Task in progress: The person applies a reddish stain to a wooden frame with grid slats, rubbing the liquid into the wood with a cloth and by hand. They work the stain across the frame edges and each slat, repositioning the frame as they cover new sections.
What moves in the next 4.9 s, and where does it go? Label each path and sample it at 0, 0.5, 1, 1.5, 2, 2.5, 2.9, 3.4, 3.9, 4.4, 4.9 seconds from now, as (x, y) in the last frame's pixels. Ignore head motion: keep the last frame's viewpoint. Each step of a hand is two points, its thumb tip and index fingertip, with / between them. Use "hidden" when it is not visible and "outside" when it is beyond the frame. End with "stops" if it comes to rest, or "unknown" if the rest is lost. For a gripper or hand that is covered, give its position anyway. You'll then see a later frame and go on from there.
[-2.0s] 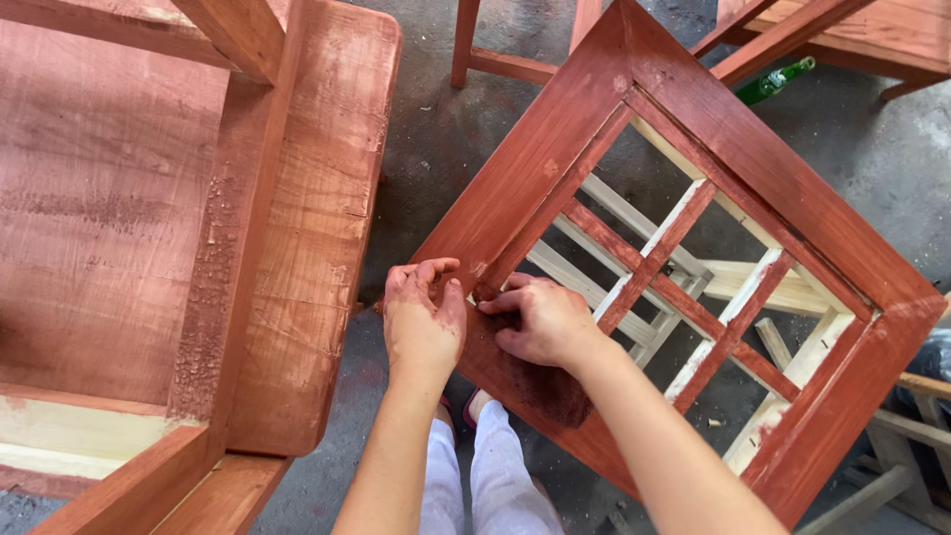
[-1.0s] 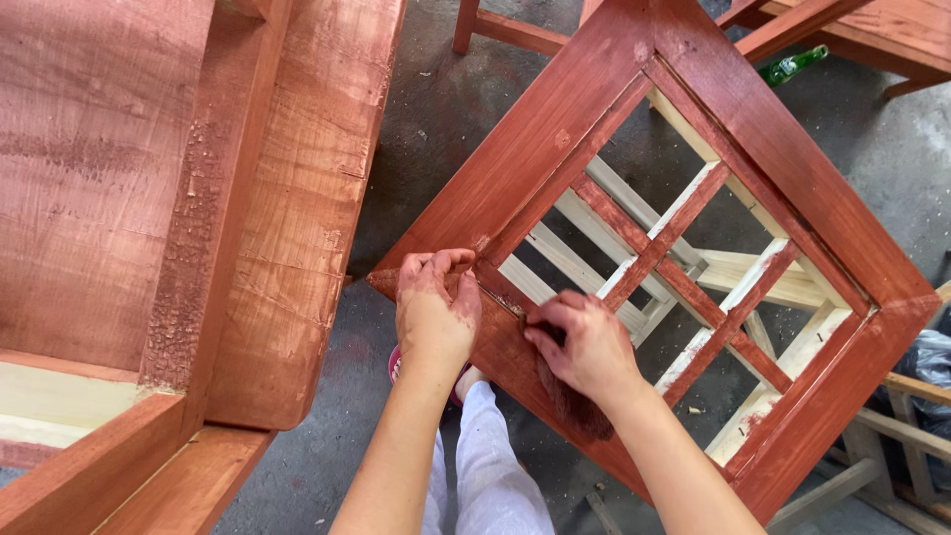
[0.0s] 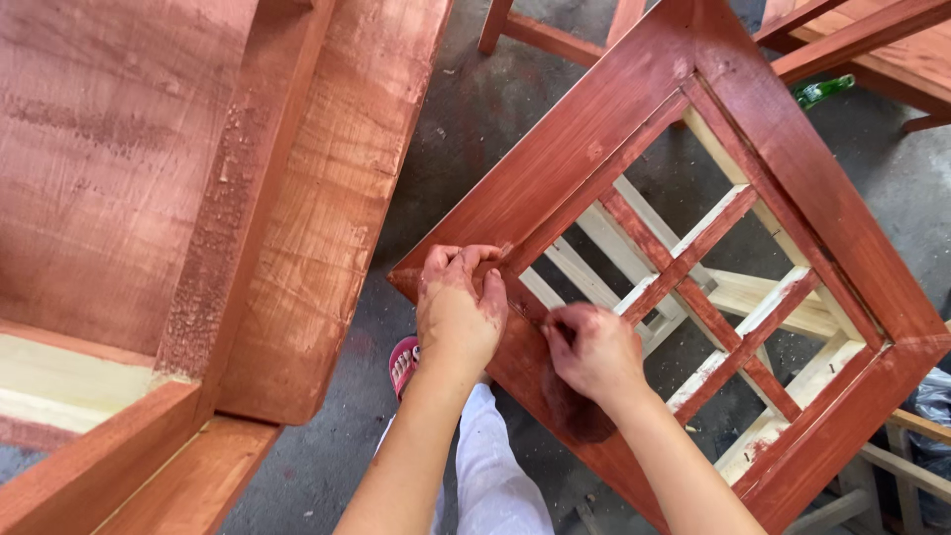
reddish-brown staining cloth: (574, 401) (562, 399) (556, 401) (641, 395) (631, 282) (618, 355) (705, 395) (701, 371) (767, 278) (700, 352) (774, 328)
left hand: (493, 273)/(493, 253) (488, 273)/(488, 253) (488, 274)/(490, 255) (584, 315)/(574, 289) (606, 319)/(605, 294) (596, 383)/(598, 359) (676, 351)/(667, 338) (686, 334)/(651, 310) (685, 277)/(679, 240) (648, 264)/(653, 229) (628, 251)/(641, 223)
right hand: (549, 329)/(550, 325) (540, 323)/(541, 319) (539, 328)/(538, 328) (666, 340)/(660, 337) (652, 261)/(678, 237) (649, 342)/(655, 321) (776, 411)/(781, 365) (714, 360)/(739, 346) (717, 281)/(779, 261) (668, 360)/(717, 338) (748, 338)/(793, 314)

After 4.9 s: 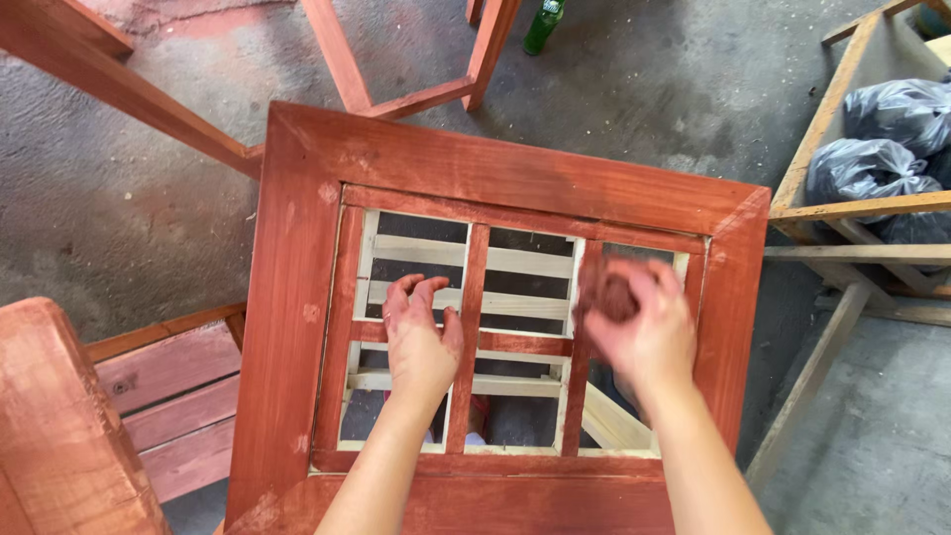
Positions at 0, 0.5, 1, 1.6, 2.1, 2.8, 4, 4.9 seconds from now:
reddish-brown staining cloth: (606, 294) (583, 375) (574, 469) (570, 362) (546, 283) (574, 284) (652, 173) (656, 236)
left hand: (449, 313)/(443, 282) (465, 327)/(462, 297) (427, 342)/(440, 301) (369, 339)/(377, 293) (464, 314)/(459, 277) (517, 271)/(483, 238) (486, 266)/(451, 246) (488, 266)/(456, 248)
right hand: (592, 317)/(612, 271) (570, 402)/(590, 356) (571, 506)/(580, 453) (552, 368)/(584, 340) (543, 314)/(551, 262) (581, 306)/(586, 273) (639, 248)/(654, 222) (698, 273)/(704, 260)

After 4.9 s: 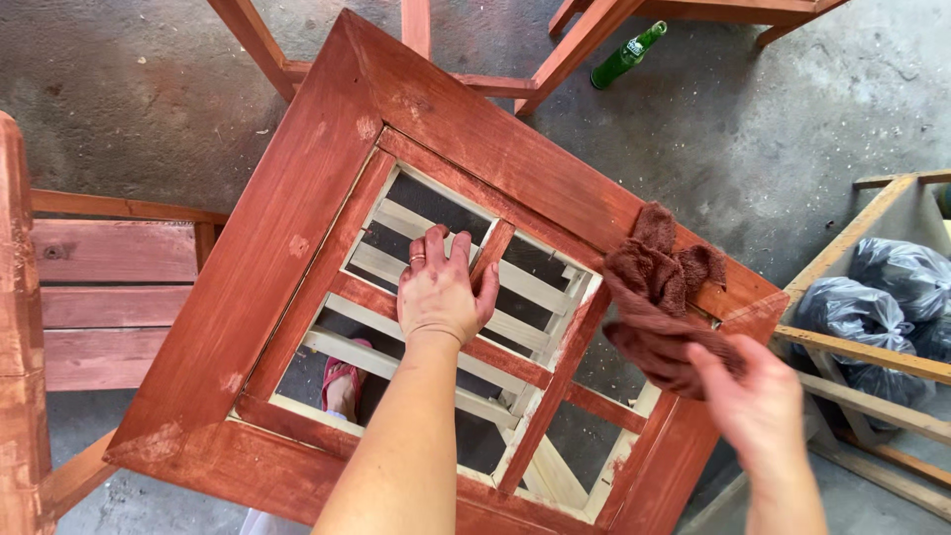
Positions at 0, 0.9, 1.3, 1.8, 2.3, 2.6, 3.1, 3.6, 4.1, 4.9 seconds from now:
reddish-brown staining cloth: (663, 302) (592, 315) (611, 342) (636, 371) (567, 374) (593, 314) (588, 389) (570, 393) (578, 415) (598, 370)
left hand: (492, 269)/(465, 240) (501, 269)/(473, 239) (512, 273)/(483, 246) (510, 274)/(482, 250) (510, 269)/(482, 243) (511, 273)/(486, 249) (516, 272)/(492, 245) (513, 274)/(485, 247) (512, 273)/(489, 252) (499, 272)/(476, 248)
right hand: (691, 353)/(700, 342) (576, 341)/(590, 286) (609, 341)/(612, 293) (646, 357)/(655, 305) (577, 394)/(583, 368) (603, 336)/(605, 297) (579, 401)/(559, 376) (575, 398)/(575, 366) (567, 385)/(551, 383) (633, 323)/(625, 314)

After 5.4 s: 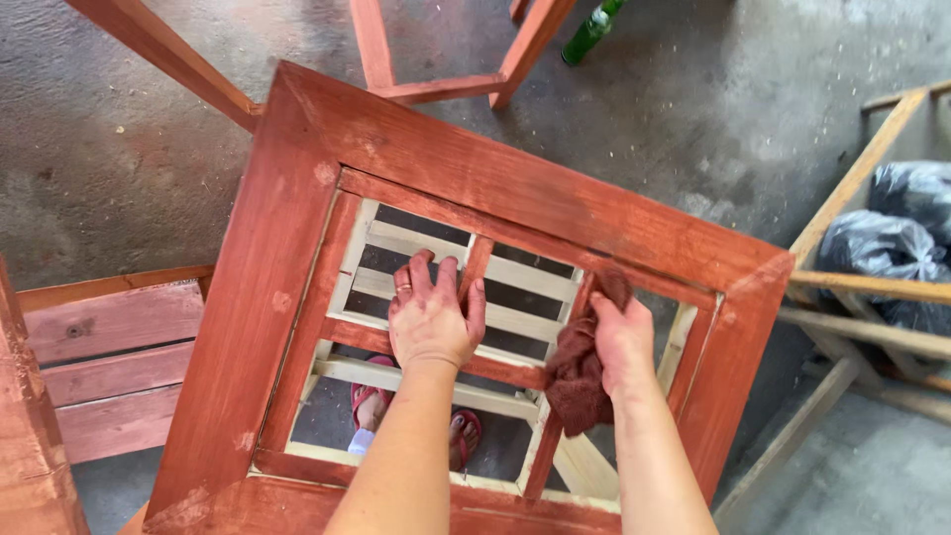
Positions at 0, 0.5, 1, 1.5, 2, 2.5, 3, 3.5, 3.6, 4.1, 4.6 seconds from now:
reddish-brown staining cloth: (581, 372) (567, 385) (563, 403) (576, 409) (573, 399) (612, 415) (610, 425) (620, 428) (642, 445) (754, 507) (658, 430)
left hand: (478, 285)/(454, 267) (463, 286)/(438, 266) (457, 279)/(435, 262) (460, 280)/(437, 263) (462, 276)/(438, 259) (465, 277)/(441, 261) (466, 279)/(441, 261) (463, 279)/(441, 266) (467, 282)/(443, 269) stops
right hand: (600, 289)/(593, 282) (588, 329)/(580, 319) (574, 380)/(561, 362) (591, 404)/(574, 383) (583, 395)/(578, 353) (631, 419)/(642, 407) (642, 416)/(646, 400) (656, 438)/(646, 400) (686, 450)/(660, 415) (745, 472)/(731, 445) (662, 416)/(663, 382)

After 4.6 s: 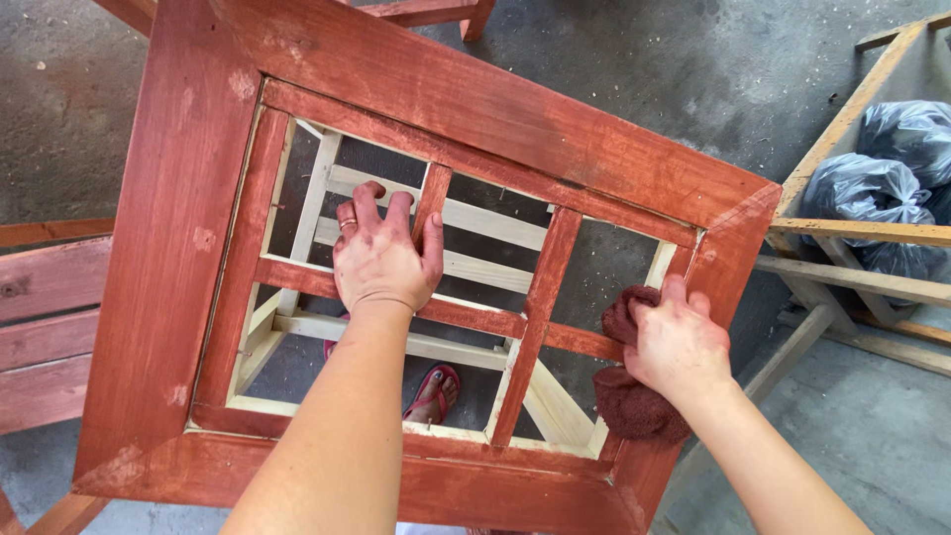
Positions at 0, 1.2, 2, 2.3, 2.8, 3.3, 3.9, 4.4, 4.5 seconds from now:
reddish-brown staining cloth: (633, 374) (642, 358) (621, 364) (624, 361) (612, 358) (607, 365) (684, 323) (657, 325) (656, 327)
left hand: (436, 223)/(409, 212) (438, 217)/(412, 214) (528, 255)/(505, 231) (525, 259)/(507, 239) (516, 259)/(495, 244) (516, 259)/(495, 249) (526, 265)/(503, 251) stops
right hand: (638, 360)/(639, 327) (647, 325)/(638, 277) (638, 369)/(613, 326) (632, 326)/(635, 294) (630, 335)/(634, 303) (619, 358)/(624, 311) (693, 313)/(692, 276) (646, 284)/(657, 256) (642, 286)/(655, 257)

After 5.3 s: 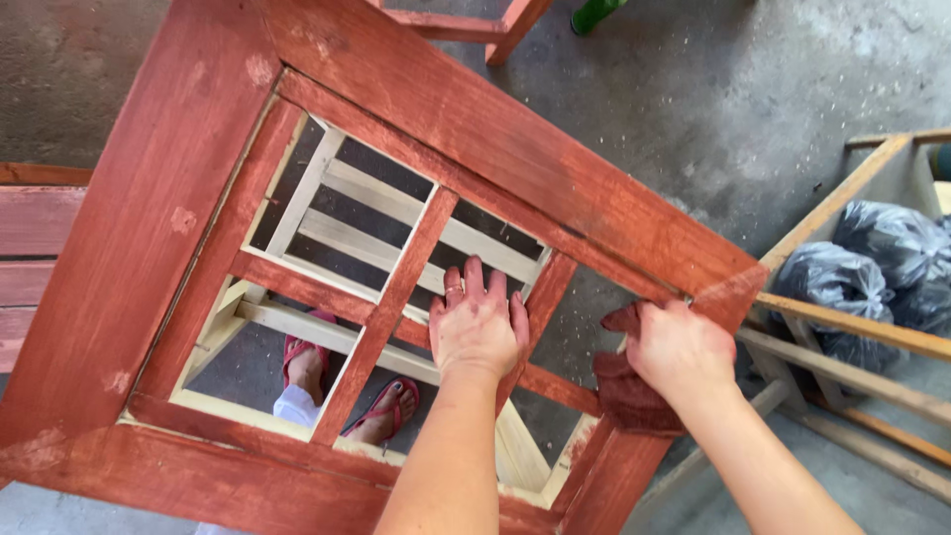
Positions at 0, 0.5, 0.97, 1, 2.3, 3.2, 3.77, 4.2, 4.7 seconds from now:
reddish-brown staining cloth: (633, 379) (641, 377) (641, 381) (638, 380) (618, 418) (585, 456) (655, 475) (639, 382) (593, 393)
left hand: (516, 302)/(496, 287) (516, 300)/(495, 289) (521, 300)/(501, 289) (521, 300)/(500, 290) (520, 302)/(499, 288) (507, 297)/(484, 286) (507, 298)/(487, 289) (497, 298)/(476, 289) (483, 297)/(468, 286)
right hand: (639, 337)/(648, 315) (639, 346)/(640, 311) (639, 358)/(630, 343) (642, 359)/(635, 344) (623, 439)/(629, 411) (577, 388)/(594, 388) (717, 462)/(692, 429) (703, 336)/(707, 325) (540, 261)/(526, 274)

